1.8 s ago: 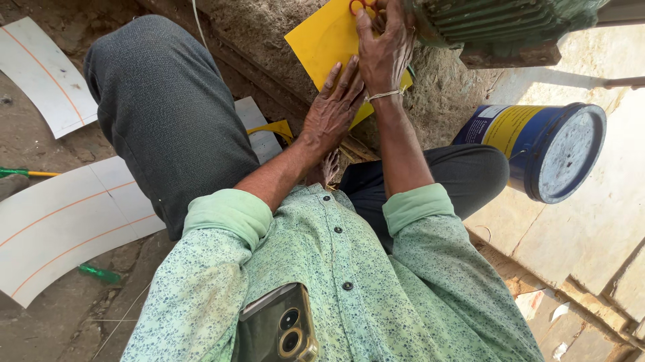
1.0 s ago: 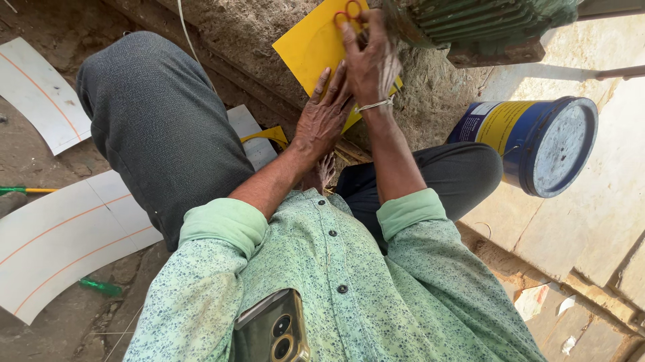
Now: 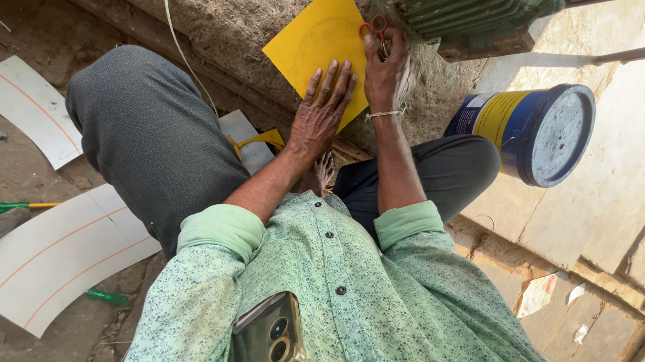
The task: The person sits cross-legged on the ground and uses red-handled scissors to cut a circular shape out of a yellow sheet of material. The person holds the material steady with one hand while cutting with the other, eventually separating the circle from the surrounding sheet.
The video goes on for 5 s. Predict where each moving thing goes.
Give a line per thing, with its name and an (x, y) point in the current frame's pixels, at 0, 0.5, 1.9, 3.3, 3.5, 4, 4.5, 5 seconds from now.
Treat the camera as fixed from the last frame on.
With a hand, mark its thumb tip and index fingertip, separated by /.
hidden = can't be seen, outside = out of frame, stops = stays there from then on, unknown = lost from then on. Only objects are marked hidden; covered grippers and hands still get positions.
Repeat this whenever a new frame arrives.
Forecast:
red-handled scissors: (380, 36) (379, 36) (308, 68) (306, 50) (304, 56) (304, 40) (310, 54) (311, 57)
right hand: (368, 31)/(378, 33) (367, 32)/(380, 34) (302, 66)/(308, 56) (305, 60)/(302, 40) (305, 62)/(299, 45) (303, 53)/(302, 30) (305, 58)/(306, 42) (308, 53)/(314, 38)

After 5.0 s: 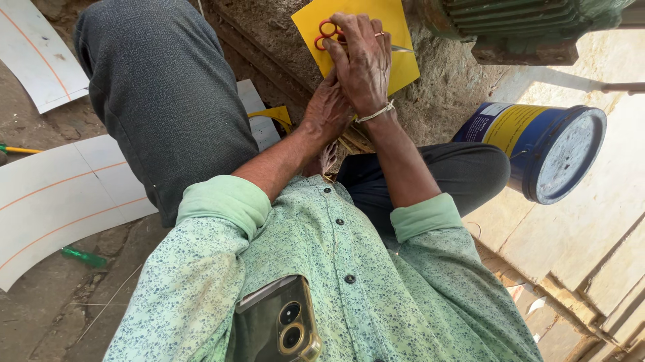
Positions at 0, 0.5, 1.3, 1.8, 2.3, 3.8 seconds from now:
red-handled scissors: (339, 37) (351, 22) (411, 76) (377, 98) (407, 78) (407, 55)
square yellow sheet: (353, 38) (356, 40) (358, 37) (355, 53) (351, 63) (352, 59)
left hand: (355, 99)/(372, 71) (354, 101)/(371, 73) (364, 88)/(383, 51) (345, 79)/(374, 58) (346, 78)/(372, 58) (340, 87)/(365, 65)
right hand: (336, 32)/(345, 18) (342, 28)/(354, 5) (404, 73)/(417, 67) (376, 90)/(390, 81) (388, 80)/(408, 71) (397, 66)/(413, 48)

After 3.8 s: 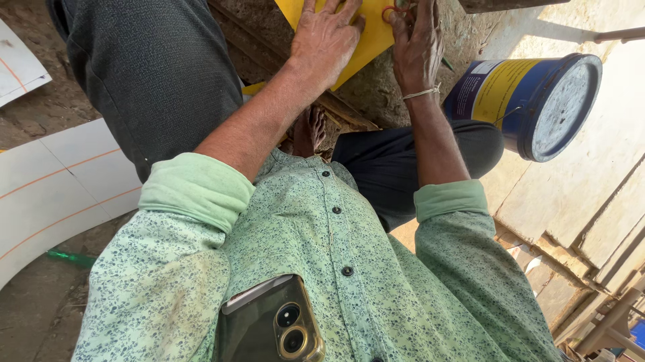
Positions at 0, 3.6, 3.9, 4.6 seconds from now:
red-handled scissors: (399, 12) (378, 63) (353, 63) (351, 53)
square yellow sheet: (338, 20) hidden (361, 49) (347, 47)
right hand: (388, 25)/(405, 3) (363, 58)/(383, 47) (346, 62)/(365, 50) (345, 64)/(371, 42)

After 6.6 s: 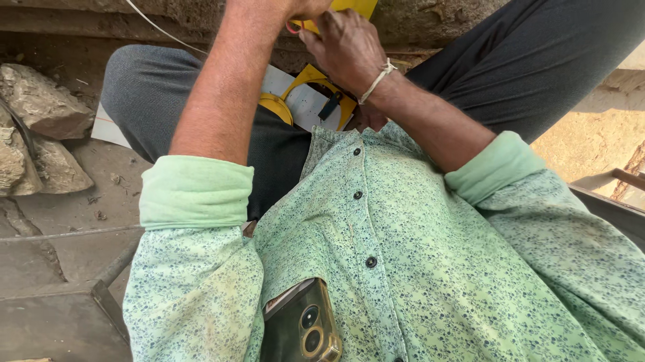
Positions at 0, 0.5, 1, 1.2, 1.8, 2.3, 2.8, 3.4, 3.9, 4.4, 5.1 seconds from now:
red-handled scissors: (300, 26) (321, 24) (340, 24) (342, 22) (345, 16) outside outside outside (347, 12) outside outside
square yellow sheet: (338, 6) (332, 9) (326, 11) (337, 1) (317, 10) outside outside outside outside outside outside
right hand: (311, 35)/(323, 9) (318, 32)/(326, 0) (333, 35)/(341, 3) (310, 21)/outside (344, 26)/(351, 5) outside outside outside (348, 1)/outside outside outside

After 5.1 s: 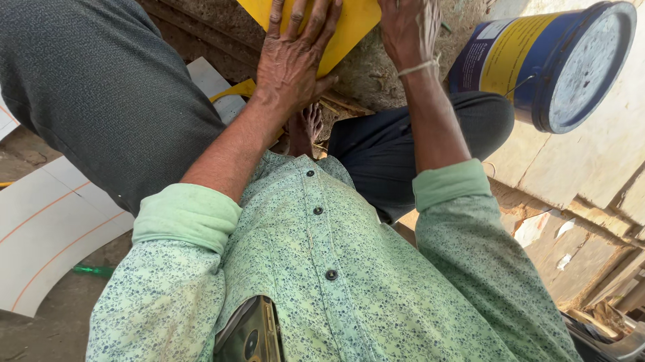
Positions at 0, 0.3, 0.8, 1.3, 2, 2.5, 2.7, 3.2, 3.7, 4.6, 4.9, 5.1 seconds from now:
red-handled scissors: outside outside hidden hidden outside outside outside outside (379, 17) (392, 45) (352, 64) (322, 85)
square yellow sheet: (312, 13) outside outside outside outside outside outside outside outside (329, 9) outside outside
left hand: (338, 79)/(334, 4) (336, 79)/(338, 0) (339, 79)/(339, 2) (341, 80)/(338, 4) (342, 78)/(342, 1) (342, 82)/(344, 3) (341, 82)/(344, 3) (346, 86)/(348, 6) (342, 87)/(346, 7) (317, 50)/(333, 18) (320, 49)/outside (318, 40)/outside
right hand: outside outside outside outside outside outside outside outside (374, 10)/(371, 24) (377, 40)/(381, 39) (346, 58)/(372, 36) (318, 85)/(360, 35)

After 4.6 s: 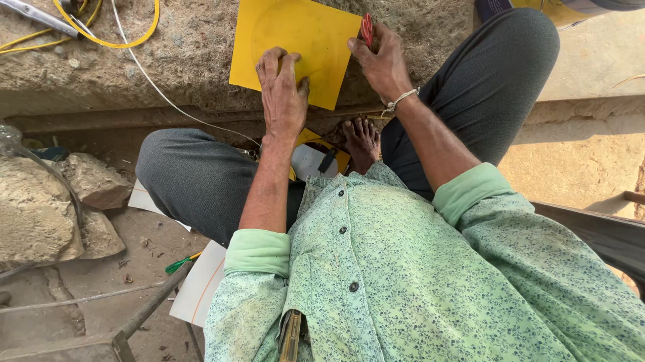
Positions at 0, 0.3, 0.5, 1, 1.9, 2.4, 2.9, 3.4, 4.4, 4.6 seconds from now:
red-handled scissors: (368, 32) (333, 76) (315, 108) (343, 80) (312, 31) (309, 46) (306, 24) (297, 21) (281, 24) (281, 25)
square yellow sheet: (295, 49) (286, 45) (278, 39) (291, 50) (280, 57) (283, 59) (283, 59) (275, 62) stops
left hand: (306, 83)/(298, 55) (307, 81)/(283, 41) (302, 76)/(279, 35) (299, 79)/(284, 44) (305, 79)/(275, 50) (304, 79)/(275, 51) (303, 79)/(275, 50) (302, 78)/(265, 47) (305, 77)/(247, 46) (303, 77)/(248, 46)
right hand: (349, 40)/(357, 34) (326, 75)/(335, 45) (317, 109)/(317, 54) (331, 81)/(346, 38) (300, 49)/(312, 26) (300, 47)/(307, 19) (301, 40)/(309, 8) (291, 36)/(300, 2) (275, 38)/(284, 9) (275, 44)/(287, 20)

